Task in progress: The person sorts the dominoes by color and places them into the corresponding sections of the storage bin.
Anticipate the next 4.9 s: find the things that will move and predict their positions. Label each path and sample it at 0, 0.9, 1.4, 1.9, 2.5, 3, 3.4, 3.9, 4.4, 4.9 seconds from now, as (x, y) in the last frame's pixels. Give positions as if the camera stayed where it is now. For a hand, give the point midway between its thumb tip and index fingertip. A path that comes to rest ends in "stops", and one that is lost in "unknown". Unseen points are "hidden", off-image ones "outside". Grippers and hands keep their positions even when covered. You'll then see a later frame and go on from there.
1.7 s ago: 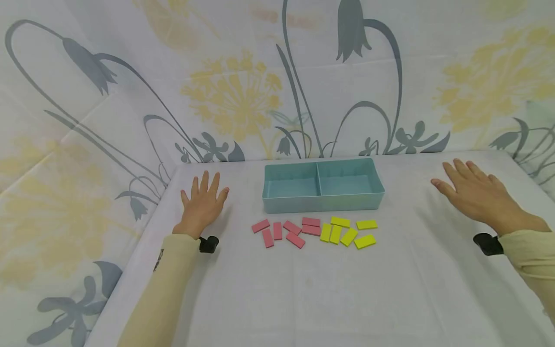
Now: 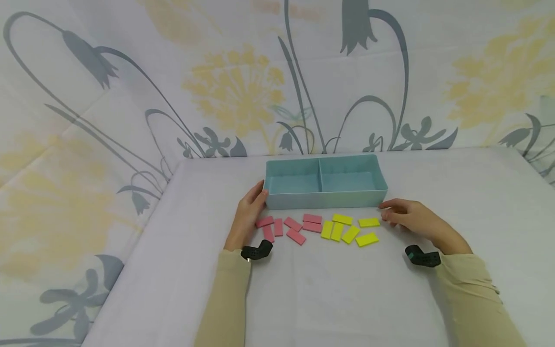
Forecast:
yellow domino: (369, 223) (372, 223) (376, 220) (382, 220) (384, 214) (385, 213) (386, 209) (384, 204) (377, 195) (377, 186)
right hand: (382, 211) (378, 222) (382, 215) (385, 212) (387, 207) (388, 204) (390, 201) (389, 196) (384, 190) (388, 183)

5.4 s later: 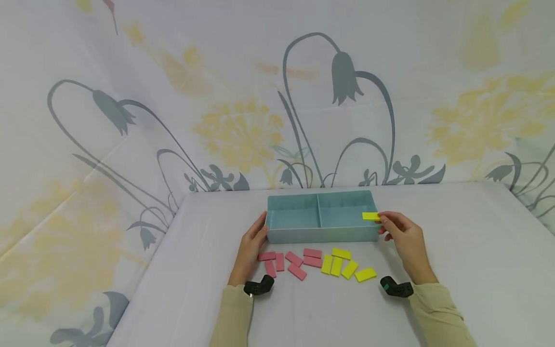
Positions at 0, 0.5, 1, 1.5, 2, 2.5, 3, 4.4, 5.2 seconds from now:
yellow domino: (371, 216) (366, 213) (364, 211) (357, 214) stops
right hand: (382, 216) (375, 215) (372, 216) (370, 216) (372, 216) (365, 228) (355, 242) (341, 261) (342, 259)

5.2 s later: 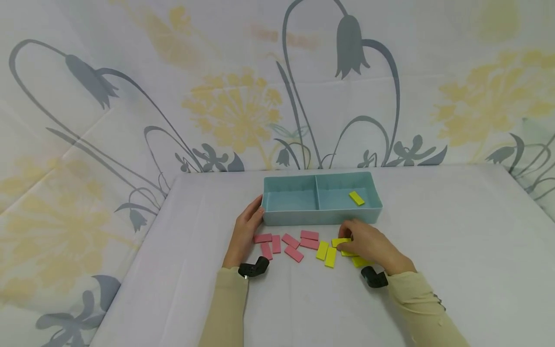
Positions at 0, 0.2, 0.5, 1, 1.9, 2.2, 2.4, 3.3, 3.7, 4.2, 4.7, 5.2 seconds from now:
yellow domino: (341, 242) (340, 242) (340, 241) (341, 236) (344, 220) (344, 222) (345, 221) (364, 199) (366, 200) (367, 198) (368, 204) hidden
right hand: (340, 243) (339, 243) (340, 242) (342, 236) (346, 220) (348, 221) (348, 220) (369, 200) stops

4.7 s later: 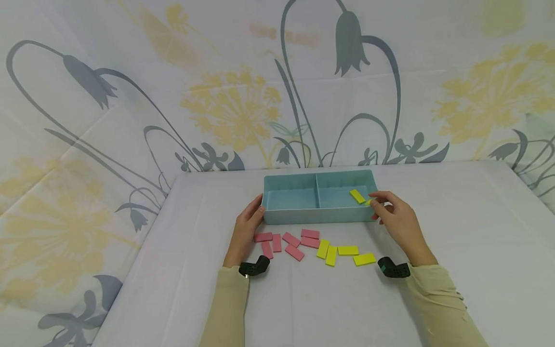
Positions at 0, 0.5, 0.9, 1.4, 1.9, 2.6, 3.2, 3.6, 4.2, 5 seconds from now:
yellow domino: (331, 255) (331, 255) (331, 255) (331, 255) (331, 255) (331, 255) (332, 254) (332, 251) (331, 246) (334, 244)
right hand: (371, 198) (373, 199) (376, 197) (370, 202) (349, 214) (330, 242) (326, 250) (326, 252) (326, 250) (335, 246)

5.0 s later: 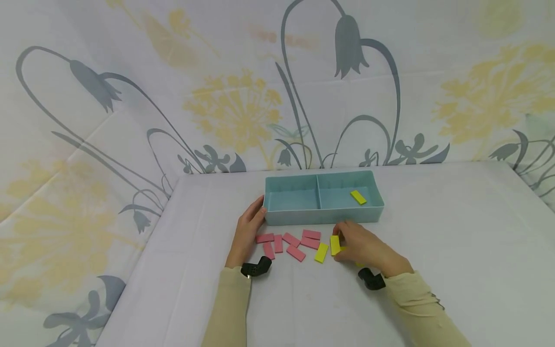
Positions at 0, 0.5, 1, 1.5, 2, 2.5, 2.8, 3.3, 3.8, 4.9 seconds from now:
yellow domino: (335, 245) (332, 247) (333, 245) (332, 241) (331, 233) (330, 230) (329, 227) (331, 216) (331, 211) (358, 188)
right hand: (336, 247) (334, 244) (333, 246) (332, 238) (330, 232) (328, 227) (327, 224) (329, 213) (330, 207) (356, 189)

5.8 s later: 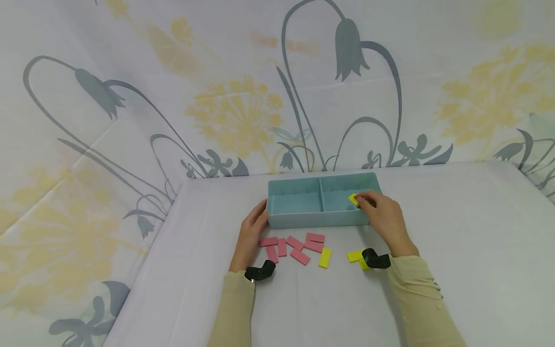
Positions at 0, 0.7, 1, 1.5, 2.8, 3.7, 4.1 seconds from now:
right hand: (358, 198) (358, 197) (358, 195) (345, 201) (329, 241) (323, 253) (324, 258)

